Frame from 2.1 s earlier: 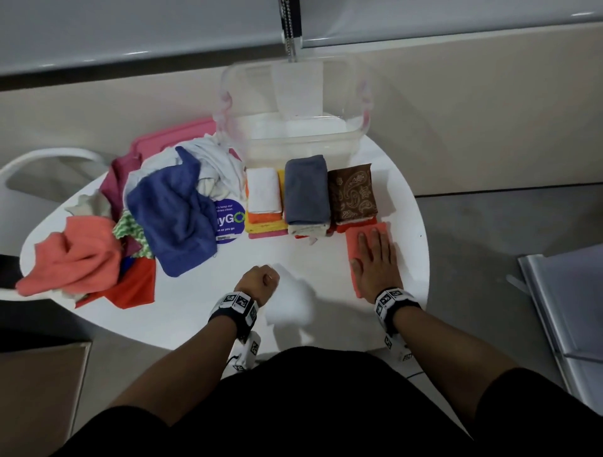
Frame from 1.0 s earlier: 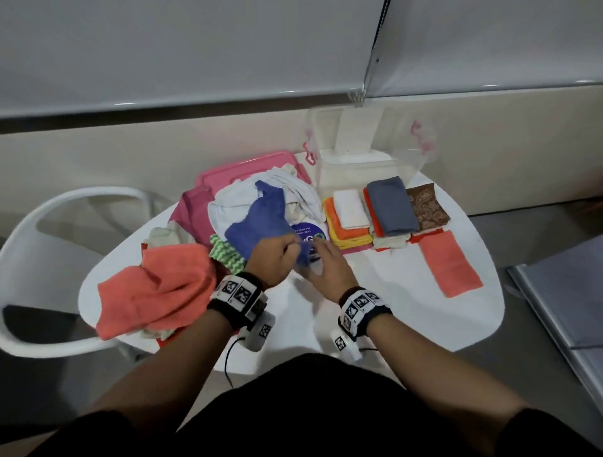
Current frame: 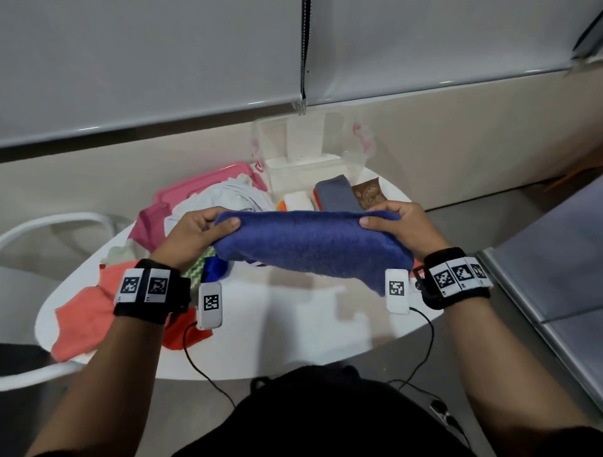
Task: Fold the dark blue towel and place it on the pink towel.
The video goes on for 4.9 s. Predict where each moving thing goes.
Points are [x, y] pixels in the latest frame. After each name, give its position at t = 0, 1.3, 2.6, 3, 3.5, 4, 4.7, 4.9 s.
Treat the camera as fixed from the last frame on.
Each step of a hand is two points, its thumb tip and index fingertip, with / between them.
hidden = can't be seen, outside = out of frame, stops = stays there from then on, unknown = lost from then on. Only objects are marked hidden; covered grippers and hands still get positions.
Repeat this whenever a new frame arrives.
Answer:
dark blue towel: [311, 243] [312, 292] [333, 295] [336, 296] [335, 296] [337, 294] [338, 285] [344, 282]
left hand: [239, 219]/[244, 221] [264, 318]/[258, 307] [313, 305]/[314, 290] [304, 288]/[299, 280] [309, 302]/[299, 300] [315, 302]/[300, 294] [317, 283]/[309, 282] [320, 273]/[314, 271]
right hand: [362, 222]/[364, 218] [360, 317]/[368, 312] [326, 317]/[325, 299] [319, 324]/[330, 320] [347, 314]/[348, 309] [324, 351]/[333, 321] [342, 300]/[355, 298] [358, 293]/[362, 290]

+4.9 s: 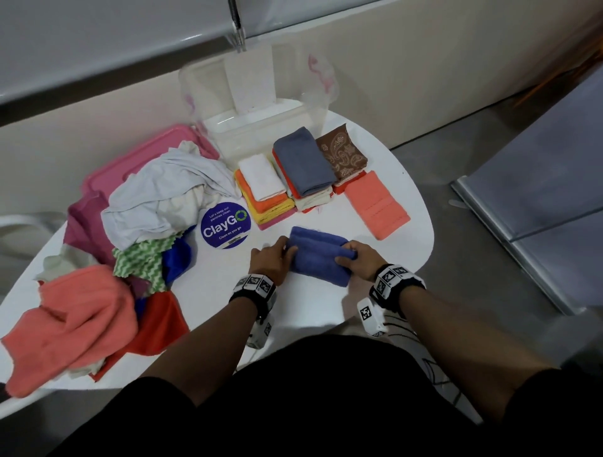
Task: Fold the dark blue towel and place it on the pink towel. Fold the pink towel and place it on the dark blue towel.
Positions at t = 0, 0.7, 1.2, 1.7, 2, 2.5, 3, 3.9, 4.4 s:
dark blue towel: [320, 255] [322, 251] [369, 227] [385, 201] [381, 198] [379, 199] [369, 199] [382, 200] [382, 200]
coral pink towel: [74, 322] [74, 322] [74, 322] [74, 322] [74, 322] [74, 322] [74, 322] [74, 322] [190, 321]
red cloth: [160, 322] [160, 322] [160, 322] [160, 322] [160, 322] [160, 322] [160, 322] [212, 311] [224, 306]
left hand: [293, 246]/[287, 244] [309, 236]/[291, 240] [351, 209]/[343, 207] [380, 191]/[369, 180] [381, 202]/[367, 189] [389, 215]/[366, 187] [300, 249]/[292, 246] [223, 309]/[223, 306] [152, 316]/[130, 318]
right hand: [337, 261]/[341, 256] [333, 242]/[325, 231] [370, 207]/[366, 198] [390, 185]/[385, 177] [389, 181]/[384, 177] [389, 184]/[386, 180] [373, 206]/[367, 186] [277, 292]/[273, 264] [228, 332]/[238, 312]

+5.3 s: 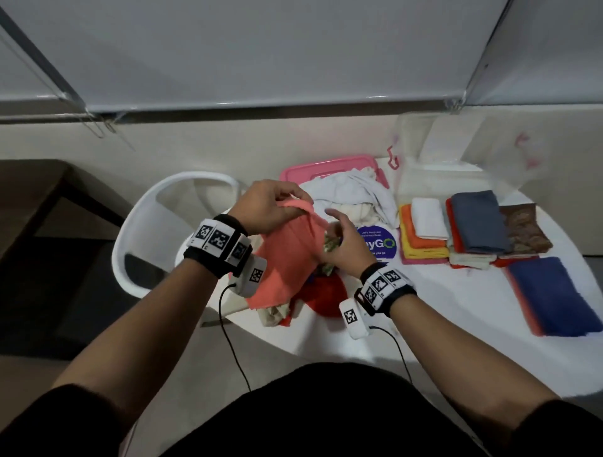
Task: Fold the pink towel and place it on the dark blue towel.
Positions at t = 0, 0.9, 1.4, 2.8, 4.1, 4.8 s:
coral pink towel: [290, 253] [449, 306] [465, 308] [432, 320] [421, 321] [449, 325]
left hand: [305, 210]/[309, 205] [401, 332]/[408, 326] [408, 268]/[413, 265] [381, 283]/[376, 289] [369, 300]/[356, 294] [407, 299]/[411, 294]
right hand: [311, 256]/[322, 220] [504, 362]/[514, 356] [540, 312]/[541, 303] [503, 316]/[498, 320] [473, 336]/[481, 303] [424, 334]/[429, 318]

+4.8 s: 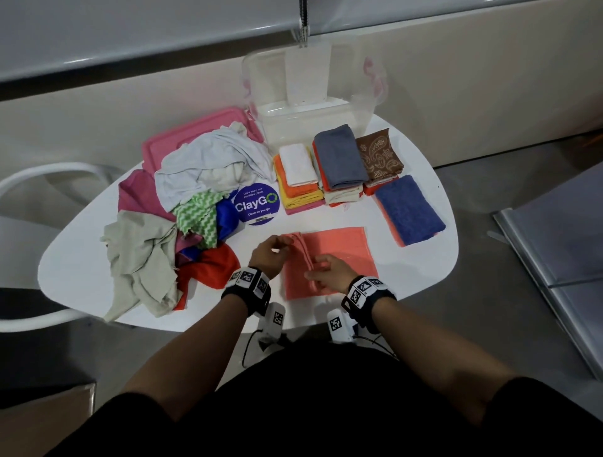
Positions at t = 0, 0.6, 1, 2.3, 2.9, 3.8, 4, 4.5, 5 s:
coral pink towel: [328, 261] [343, 262] [345, 262] [345, 248] [349, 247] [315, 276] [308, 281] [343, 259] [416, 205]
left hand: [287, 249]/[290, 243] [307, 256]/[304, 254] [314, 254]/[306, 253] [319, 259]/[314, 251] [330, 232]/[318, 236] [306, 251]/[280, 251] [305, 257]/[294, 261] [347, 236]/[340, 231] [412, 172]/[401, 190]
right hand: [306, 276]/[312, 260] [326, 283]/[335, 283] [348, 279]/[347, 277] [359, 252]/[360, 254] [380, 244]/[382, 242] [339, 288]/[332, 274] [331, 293]/[321, 281] [354, 229]/[344, 244] [429, 186]/[425, 180]

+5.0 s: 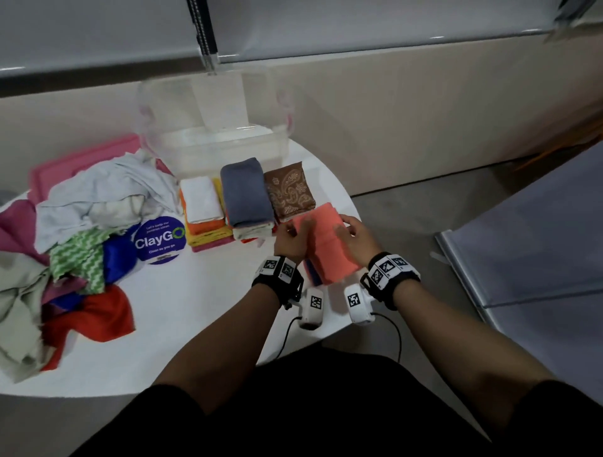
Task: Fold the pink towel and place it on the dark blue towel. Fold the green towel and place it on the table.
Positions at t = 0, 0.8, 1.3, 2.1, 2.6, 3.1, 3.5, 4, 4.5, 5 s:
green and white zigzag towel: [80, 256] [80, 256] [80, 256] [82, 259] [53, 246] [87, 244] [137, 248] [170, 248] [206, 311] [215, 297]
left hand: [312, 213]/[308, 229] [299, 220]/[292, 223] [234, 266]/[233, 269] [59, 278]/[51, 269] outside [8, 192]/[21, 197] [114, 201]/[109, 203] [86, 200]/[79, 204] [168, 328]/[156, 336] [175, 299]/[171, 295]
right hand: [335, 225]/[335, 217] [332, 235]/[337, 224] [285, 240]/[291, 219] [185, 316]/[184, 290] [21, 253]/[40, 195] [146, 281]/[147, 253] [141, 267]/[149, 242] [215, 256]/[220, 247] [245, 336]/[248, 324] [249, 283]/[254, 289]

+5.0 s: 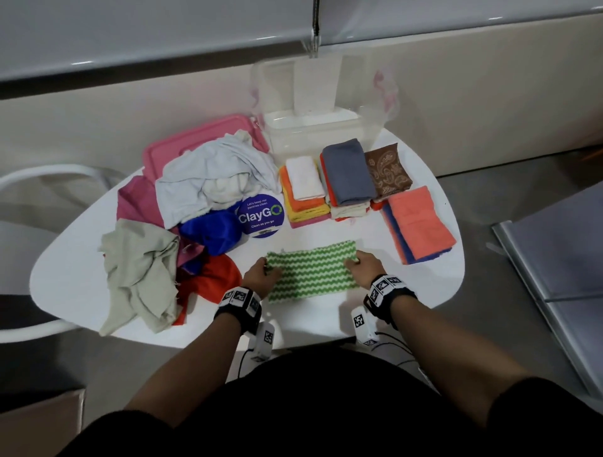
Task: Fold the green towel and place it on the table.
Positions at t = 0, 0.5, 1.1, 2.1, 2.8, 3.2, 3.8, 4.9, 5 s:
green and white zigzag towel: [312, 270] [312, 270] [308, 280] [336, 263] [352, 266] [344, 271] [347, 270] [347, 256] [347, 258]
left hand: [282, 269]/[275, 266] [277, 266]/[266, 264] [275, 290]/[264, 281] [291, 289]/[299, 255] [338, 293]/[334, 282] [341, 284]/[329, 274] [333, 283]/[327, 267] [329, 253]/[319, 252] [327, 253]/[318, 254]
right hand: [347, 259]/[349, 265] [355, 258]/[364, 256] [348, 282]/[342, 249] [334, 293]/[335, 289] [360, 293]/[355, 291] [364, 280]/[361, 281] [374, 308]/[366, 293] [362, 253]/[368, 256] [366, 251]/[370, 254]

